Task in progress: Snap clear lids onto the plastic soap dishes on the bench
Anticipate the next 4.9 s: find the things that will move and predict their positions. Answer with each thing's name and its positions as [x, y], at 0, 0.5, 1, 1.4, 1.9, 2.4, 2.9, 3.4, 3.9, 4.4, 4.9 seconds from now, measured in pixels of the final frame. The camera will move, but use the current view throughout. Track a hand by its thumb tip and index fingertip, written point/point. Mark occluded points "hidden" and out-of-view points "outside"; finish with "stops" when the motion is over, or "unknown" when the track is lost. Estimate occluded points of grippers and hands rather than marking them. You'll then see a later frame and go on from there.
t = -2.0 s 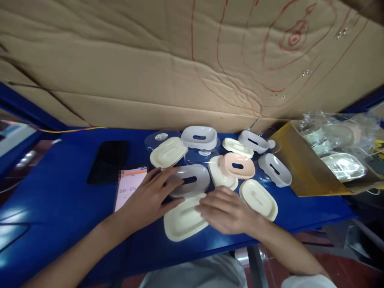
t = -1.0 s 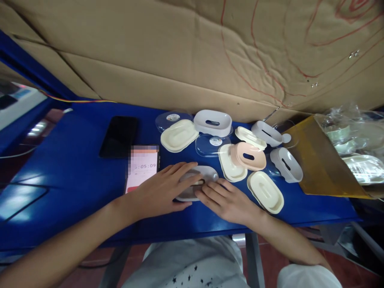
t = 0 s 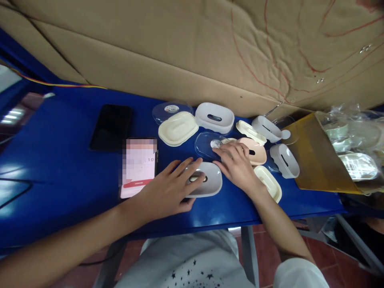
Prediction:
grey slotted soap dish tray: [200, 179] [201, 178] [199, 179] [198, 179] [197, 178] [198, 177] [198, 177] [198, 179] [198, 180] [195, 176] [199, 167]
clear lid with sticker: [211, 146] [212, 146] [210, 147] [210, 147] [209, 147] [216, 148] [207, 165] [198, 177] [198, 177] [196, 173] [199, 164]
left hand: [190, 195]/[204, 178] [192, 197]/[208, 178] [186, 193]/[195, 177] [184, 194]/[193, 177] [190, 181]/[193, 160] [188, 168]/[190, 154] [192, 188]/[201, 157] [189, 192]/[199, 179] [187, 193]/[198, 179] [187, 195]/[200, 175] [186, 183]/[197, 164]
right hand: [216, 160]/[213, 149] [221, 166]/[213, 151] [212, 194]/[205, 179] [210, 194]/[205, 181] [215, 168]/[215, 151] [219, 159]/[224, 147] [215, 182]/[217, 161] [205, 199]/[206, 177] [205, 199]/[200, 178] [207, 190]/[195, 175] [212, 183]/[202, 166]

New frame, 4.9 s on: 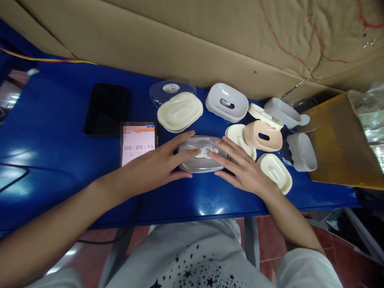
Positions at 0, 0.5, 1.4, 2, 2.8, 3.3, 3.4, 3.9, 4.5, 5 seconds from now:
grey slotted soap dish tray: [202, 155] [202, 154] [206, 145] [196, 134] [193, 126] stops
clear lid with sticker: [203, 153] [202, 152] [206, 143] [196, 131] [193, 123] stops
grey slotted soap dish tray: [227, 102] [227, 102] [227, 102] [227, 102] [225, 167] [212, 172] [212, 172] [222, 171] [221, 170] [220, 168]
cream soap dish base: [240, 140] [240, 140] [240, 140] [240, 140] [240, 140] [245, 146] [244, 146] [221, 172] hidden hidden
cream soap dish base: [180, 112] [180, 112] [181, 111] [171, 100] stops
left hand: [188, 172]/[200, 152] [191, 170]/[196, 153] [176, 125]/[179, 112] [191, 148]/[197, 136] [178, 142]/[196, 125] [192, 180]/[200, 179] [192, 181]/[201, 181] [195, 179]/[207, 179] [194, 175]/[205, 176] [197, 173]/[205, 168]
right hand: [217, 173]/[206, 155] [216, 171]/[207, 154] [215, 164]/[211, 143] [249, 136]/[241, 123] [240, 181]/[230, 170] [244, 170]/[238, 155] [241, 168]/[239, 153] [252, 190]/[252, 180] [230, 190]/[229, 173] [228, 189]/[227, 170]

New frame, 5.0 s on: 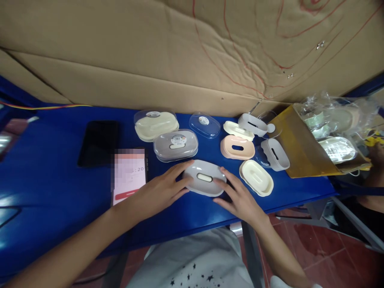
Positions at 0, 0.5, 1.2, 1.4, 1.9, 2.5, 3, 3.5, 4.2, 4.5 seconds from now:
grey slotted soap dish tray: [205, 178] [201, 180] [205, 179] [204, 181] [201, 183] [200, 184] [196, 181] [193, 178] stops
clear lid with sticker: [155, 121] [152, 117] [203, 168] [204, 176] [201, 181] [201, 182] [196, 180] [194, 176] stops
pink slotted soap dish tray: [238, 147] [238, 147] [238, 147] [238, 147] [238, 147] [238, 147] [238, 147] [240, 148] [225, 160] [228, 166]
left hand: [186, 186]/[193, 180] [153, 127]/[155, 116] [188, 180]/[200, 160] [190, 186]/[205, 172] [186, 197]/[203, 179] [186, 199]/[200, 182] [157, 145]/[161, 133] [169, 132]/[158, 119] [162, 133]/[150, 119] [161, 132]/[150, 119]
right hand: [216, 197]/[213, 179] [216, 198]/[213, 178] [217, 199]/[231, 177] [214, 198]/[218, 176] [214, 199]/[209, 181] [211, 198]/[203, 183] [205, 195]/[198, 179] [232, 163]/[229, 149] [229, 173]/[220, 165] [232, 181]/[223, 173]

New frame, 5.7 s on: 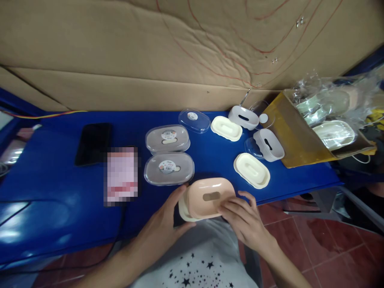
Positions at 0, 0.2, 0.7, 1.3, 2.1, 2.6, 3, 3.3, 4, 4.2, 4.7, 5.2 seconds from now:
pink slotted soap dish tray: [211, 197] [204, 197] [201, 190] [203, 179] [200, 182] [195, 181] [197, 181] [209, 159] [201, 134] stops
clear lid with sticker: [194, 120] [194, 120] [194, 120] [200, 121] [200, 180] [195, 179] [197, 178] [209, 156] [201, 131] stops
cream soap dish base: [252, 170] [252, 170] [252, 170] [252, 170] [252, 170] [252, 170] [252, 170] [252, 170] [250, 168] [242, 170] [215, 170] [200, 180]
grey slotted soap dish tray: [268, 144] [268, 144] [268, 144] [268, 144] [268, 144] [268, 144] [268, 144] [268, 144] [268, 144] [268, 144] [268, 144] [249, 152]
left hand: [191, 217]/[184, 186] [191, 210]/[189, 182] [190, 204]/[196, 187] [191, 192]/[197, 179] [151, 170]/[165, 164] [181, 194]/[191, 180] [184, 190]/[192, 179] [184, 179]/[202, 170] [180, 189]/[192, 180] [178, 194]/[190, 187] [184, 196]/[200, 186] [177, 192]/[193, 196]
right hand: [229, 215]/[213, 209] [220, 216]/[203, 212] [224, 181]/[214, 171] [205, 135]/[206, 117] [212, 196]/[204, 177] [205, 198]/[198, 176] [205, 198]/[199, 176] [213, 174]/[213, 153] [239, 162]/[242, 153] [232, 185]/[230, 173] [245, 164]/[238, 155] [250, 174]/[248, 159]

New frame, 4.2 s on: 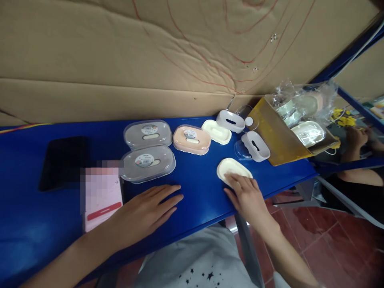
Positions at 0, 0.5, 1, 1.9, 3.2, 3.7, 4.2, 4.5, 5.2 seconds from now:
cream soap dish base: [235, 174] [209, 177] [194, 188] hidden hidden hidden hidden hidden hidden
grey slotted soap dish tray: [256, 146] [256, 146] [239, 155] [185, 188] [209, 173] [242, 154] stops
clear lid with sticker: [244, 150] [244, 150] [244, 150] [228, 160] [208, 170] [242, 152] stops
cream soap dish base: [217, 132] [217, 132] [217, 132] [217, 132] [217, 132] [215, 132] [201, 185] [194, 196] [183, 192]
grey slotted soap dish tray: [230, 122] [230, 122] [230, 122] [230, 122] [230, 122] [230, 122] [230, 122] [228, 122] [200, 183]
left hand: [172, 207]/[185, 197] [179, 208]/[195, 195] [171, 205]/[188, 206] [171, 203]/[182, 189] [174, 201]/[176, 174] [172, 199]/[180, 179] [173, 204]/[187, 188] [177, 209]/[186, 207] [172, 201]/[185, 189]
right hand: [226, 189]/[223, 177] [237, 166]/[229, 158] [243, 176]/[239, 163] [235, 174]/[232, 156] [223, 185]/[221, 162] [217, 148]/[217, 139] [215, 198]/[205, 196] [229, 133]/[226, 123] [206, 199]/[195, 191]

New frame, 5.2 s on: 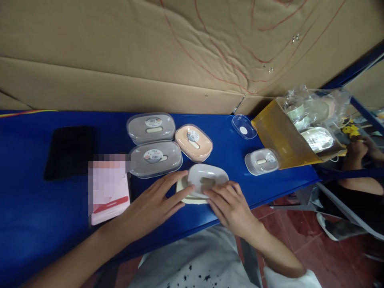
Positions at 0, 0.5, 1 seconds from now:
grey slotted soap dish tray: [208, 182] [198, 187] [196, 195]
left hand: [180, 198]/[193, 187] [182, 200]/[190, 190] [185, 207]/[189, 198]
right hand: [214, 199]/[203, 190] [201, 207]/[188, 199] [241, 133]/[242, 128]

